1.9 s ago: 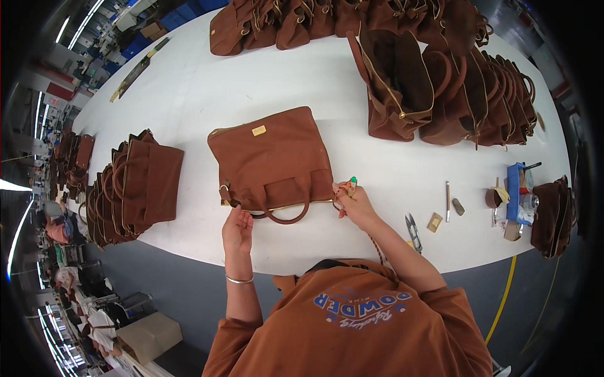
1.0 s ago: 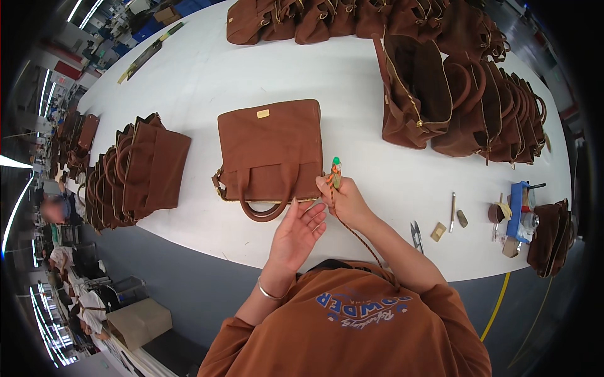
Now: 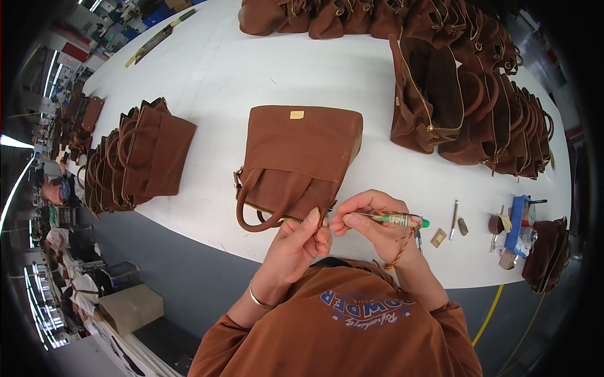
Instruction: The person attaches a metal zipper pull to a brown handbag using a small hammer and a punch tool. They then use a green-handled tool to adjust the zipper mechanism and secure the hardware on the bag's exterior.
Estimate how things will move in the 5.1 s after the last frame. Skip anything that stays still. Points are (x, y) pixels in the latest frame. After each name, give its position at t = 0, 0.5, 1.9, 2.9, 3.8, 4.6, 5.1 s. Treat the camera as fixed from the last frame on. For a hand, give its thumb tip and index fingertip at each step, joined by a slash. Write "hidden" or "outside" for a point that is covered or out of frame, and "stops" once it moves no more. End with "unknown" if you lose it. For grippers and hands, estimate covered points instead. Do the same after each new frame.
brown leather handbag: (298, 162) (306, 164) (305, 163) (308, 162) stops
green-handled tool with braided cord: (396, 220) (389, 204) (379, 247) (389, 200) (391, 203) (392, 197) (392, 196)
left hand: (308, 208)/(320, 240) (313, 211)/(329, 235) (314, 209)/(323, 242) (320, 207)/(330, 234) stops
right hand: (349, 216)/(340, 210) (347, 219)/(348, 212) (335, 226)/(340, 224) (355, 208)/(349, 210) (350, 213)/(348, 211) (357, 207)/(354, 209) (358, 206)/(355, 208)

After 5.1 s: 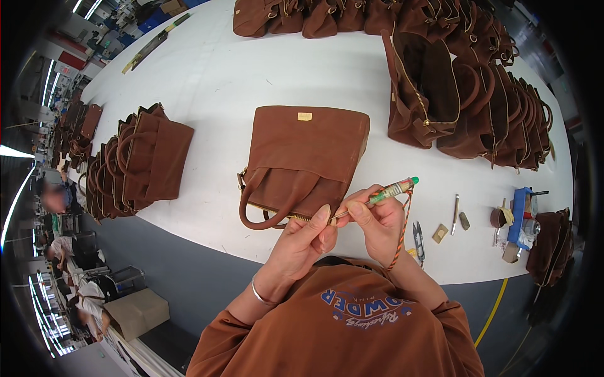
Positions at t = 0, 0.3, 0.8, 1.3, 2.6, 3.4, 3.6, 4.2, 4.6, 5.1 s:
brown leather handbag: (306, 162) (306, 162) (306, 162) (307, 161) (305, 161) (303, 159) (304, 159) (304, 159) (322, 156) (303, 162)
green-handled tool with braided cord: (389, 192) (390, 195) (390, 198) (385, 188) (391, 213) (390, 197) (393, 192) (393, 192) (419, 185) (384, 180)
left hand: (320, 206)/(325, 235) (321, 206)/(327, 236) (320, 205)/(323, 236) (320, 204)/(323, 236) (320, 205)/(326, 238) (324, 201)/(323, 238) (321, 202)/(321, 239) (321, 201)/(319, 234) (244, 148)/(250, 180) (253, 169)/(273, 155)
right hand: (354, 204)/(351, 206) (352, 206)/(351, 207) (348, 210)/(348, 209) (354, 202)/(349, 202) (346, 216)/(349, 212) (350, 204)/(349, 205) (355, 200)/(351, 201) (359, 196)/(354, 196) (389, 190)/(383, 180) (355, 192)/(349, 188)

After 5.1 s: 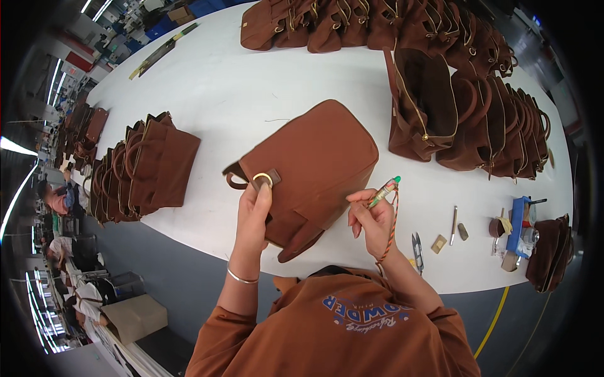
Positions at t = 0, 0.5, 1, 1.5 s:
brown leather handbag: (307, 174) (310, 173) (319, 172) (319, 172)
green-handled tool with braided cord: (383, 192) (375, 200) (370, 205) (379, 202)
left hand: (259, 180)/(278, 168) (297, 235)/(298, 228) (310, 235)/(309, 216) (299, 236)/(329, 250)
right hand: (355, 203)/(350, 200) (345, 210)/(344, 227) (327, 202)/(339, 227) (335, 198)/(345, 224)

